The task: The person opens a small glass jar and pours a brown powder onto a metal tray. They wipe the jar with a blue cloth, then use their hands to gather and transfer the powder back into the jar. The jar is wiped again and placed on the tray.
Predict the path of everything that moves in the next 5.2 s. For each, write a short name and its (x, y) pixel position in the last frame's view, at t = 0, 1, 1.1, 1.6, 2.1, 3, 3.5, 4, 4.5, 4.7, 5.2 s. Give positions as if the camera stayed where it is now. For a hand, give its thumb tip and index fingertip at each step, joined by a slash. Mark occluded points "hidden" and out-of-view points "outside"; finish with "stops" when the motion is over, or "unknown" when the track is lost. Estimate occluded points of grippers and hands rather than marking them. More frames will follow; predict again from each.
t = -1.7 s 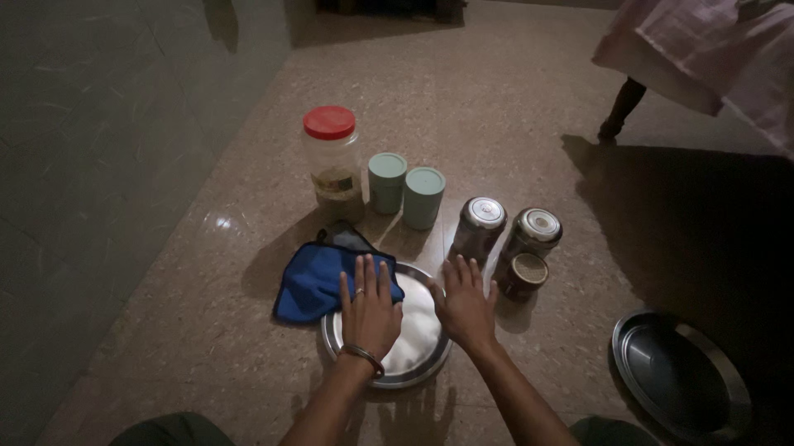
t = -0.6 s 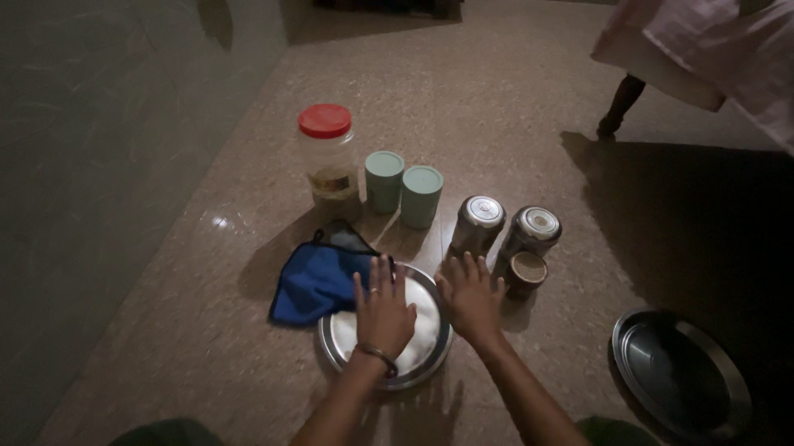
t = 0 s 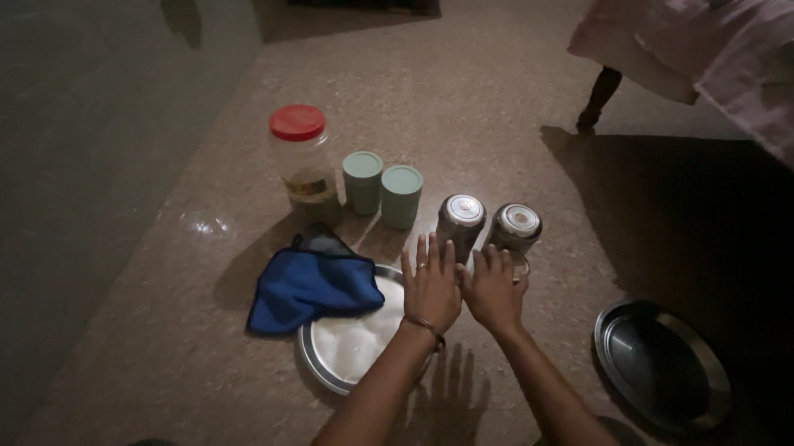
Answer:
small glass jar: (511, 276) (512, 276) (511, 278) (454, 278) (360, 312) (350, 336) (352, 349) (346, 339) (343, 337) (337, 337) (345, 348)
round brown jar lid: (516, 265) (518, 267) (517, 268) (462, 265) (361, 298) (343, 321) (350, 333) (414, 287) (438, 306) (447, 314) (447, 314)
blue cloth with dark trim: (310, 285) (310, 285) (310, 285) (310, 285) (310, 285) (310, 285) (310, 285) (310, 285) (310, 285) (301, 285) (274, 279)
left hand: (456, 276)/(447, 241) (498, 314)/(500, 273) (493, 313)/(500, 271) (460, 289)/(431, 245) (382, 334)/(366, 284) (372, 354)/(355, 308) (355, 376)/(369, 329) (356, 375)/(357, 311) (360, 367)/(342, 307) (357, 365)/(336, 310) (361, 376)/(347, 319)
right hand: (459, 270)/(477, 250) (506, 275)/(520, 263) (502, 277)/(516, 263) (436, 284)/(458, 238) (356, 328)/(347, 278) (359, 371)/(339, 318) (369, 354)/(338, 348) (410, 313)/(411, 293) (417, 317)/(435, 280) (376, 313)/(369, 304) (266, 289)/(250, 261)

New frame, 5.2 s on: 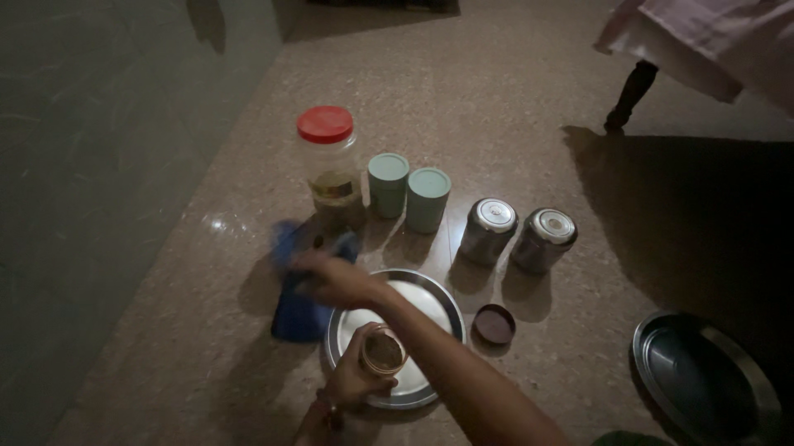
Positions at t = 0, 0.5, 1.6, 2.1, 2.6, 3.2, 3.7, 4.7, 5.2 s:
small glass jar: (382, 354) (379, 336) (468, 323) (458, 323) (430, 315) (409, 309) (407, 306) (413, 300) (414, 298)
blue cloth with dark trim: (308, 282) (276, 310) stops
left hand: (397, 383)/(381, 324) (403, 364)/(373, 311) (411, 403)/(426, 394) (402, 389)/(395, 346) (398, 341)/(389, 315) (399, 322)/(407, 311) (388, 330)/(399, 315) (379, 302)/(386, 295) (361, 292)/(388, 297)
right hand: (303, 293)/(287, 265) (401, 302)/(398, 276) (455, 350)/(479, 297) (451, 344)/(468, 294) (436, 341)/(430, 291) (424, 320)/(395, 295) (415, 313)/(388, 298) (421, 316)/(392, 302) (428, 312)/(394, 295)

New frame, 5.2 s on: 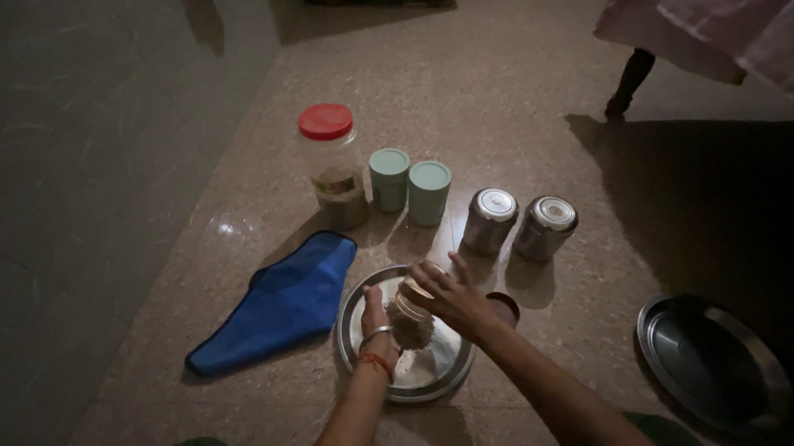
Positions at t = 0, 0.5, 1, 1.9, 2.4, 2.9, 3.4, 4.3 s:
small glass jar: (419, 292) (418, 296) (428, 294) (422, 307) (400, 288) (395, 278) (391, 272) (393, 269)
left hand: (367, 288)/(394, 293) (379, 279)/(418, 273) (372, 297)/(379, 292) (412, 271)/(426, 291) (377, 266)/(397, 274) (374, 256)/(385, 263) (366, 254)/(394, 261) (394, 256)/(372, 263)
right hand: (434, 306)/(399, 289) (431, 305)/(404, 283) (442, 310)/(436, 271) (433, 316)/(416, 277) (432, 299)/(433, 269) (429, 310)/(413, 273) stops

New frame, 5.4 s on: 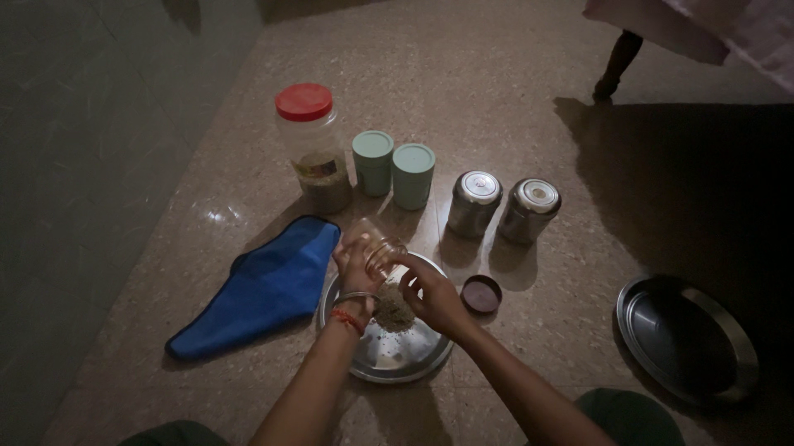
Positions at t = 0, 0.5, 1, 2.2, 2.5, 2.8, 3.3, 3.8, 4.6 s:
small glass jar: (375, 248) (379, 248) (387, 257) (333, 274) (329, 284) (329, 288) (328, 289) (333, 293) (336, 295)
left hand: (365, 237)/(348, 237) (378, 246)/(349, 239) (399, 264)/(361, 238) (309, 266)/(320, 265) (294, 281)/(328, 276) (294, 286)/(326, 277) (291, 288)/(327, 281) (297, 291)/(334, 286) (299, 292)/(336, 287)
right hand: (404, 289)/(393, 257) (396, 295)/(385, 265) (398, 315)/(392, 278) (391, 341)/(389, 330) (381, 339)/(383, 333) (384, 335)/(386, 334) (413, 297)/(408, 305) (414, 296)/(405, 298) (397, 323)/(396, 316)

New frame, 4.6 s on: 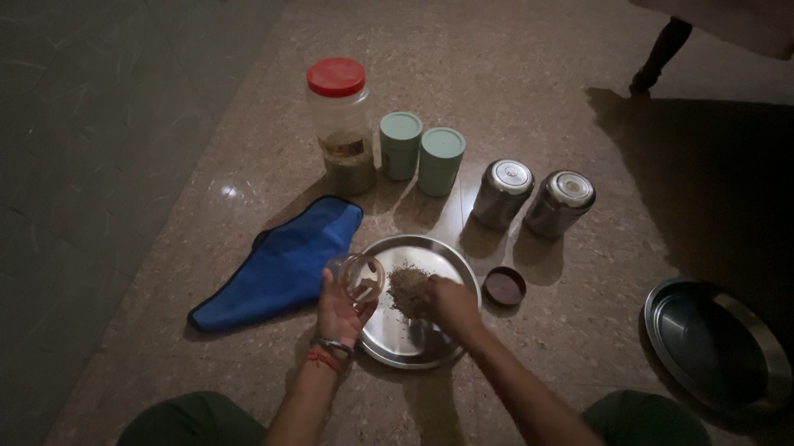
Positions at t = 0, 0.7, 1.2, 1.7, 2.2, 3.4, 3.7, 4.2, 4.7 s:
small glass jar: (357, 278) (356, 278) (359, 279) (352, 279) (338, 273) (334, 272) (311, 265) (304, 255) (254, 225)
blue cloth with dark trim: (284, 266) (284, 266) (284, 266) (284, 266) (284, 266) (284, 266) (284, 266) (260, 287) (291, 290)
left hand: (322, 272)/(357, 269) (322, 273)/(352, 265) (326, 272)/(355, 269) (318, 274)/(351, 269) (304, 272)/(335, 267) (297, 272)/(330, 262) (274, 268)/(315, 253) (269, 259)/(309, 245) (218, 232)/(245, 209)
right hand: (416, 310)/(415, 302) (399, 305)/(399, 292) (428, 296)/(423, 297) (429, 282)/(423, 276) (424, 292)/(423, 286) (428, 288)/(430, 274) (357, 293)/(355, 276) (273, 325)/(276, 310) (296, 284)/(294, 290)

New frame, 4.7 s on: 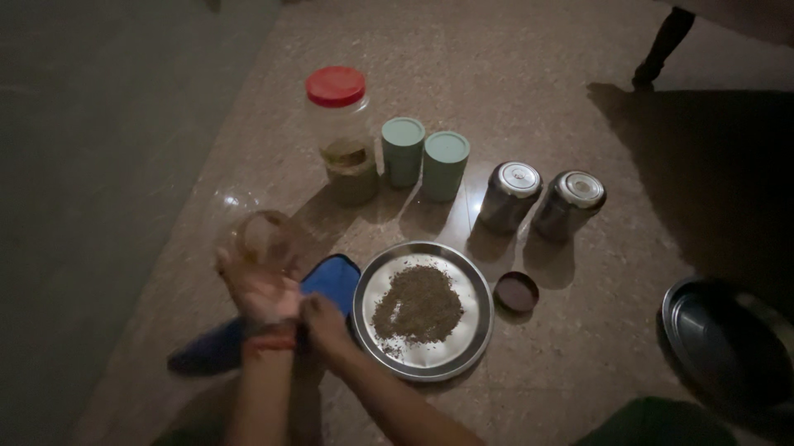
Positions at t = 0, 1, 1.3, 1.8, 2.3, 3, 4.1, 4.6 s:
small glass jar: (258, 244) (264, 277) (263, 288) (241, 280) (253, 284) (212, 281) hidden hidden
blue cloth with dark trim: (298, 307) (298, 259) (303, 266) (285, 296) (285, 248) (254, 313) (485, 202) (576, 250)
left hand: (221, 253)/(248, 227) (234, 260)/(269, 253) (236, 269)/(286, 259) (206, 278)/(253, 252) (221, 272)/(277, 252) (182, 288)/(230, 260) (443, 133)/(474, 137) (525, 168)/(556, 182)
right hand: (303, 300)/(301, 306) (301, 309)/(284, 294) (282, 316)/(278, 302) (229, 284)/(244, 253) (281, 303)/(263, 296) (232, 305)/(237, 279) (458, 140)/(469, 111) (526, 209)/(527, 161)

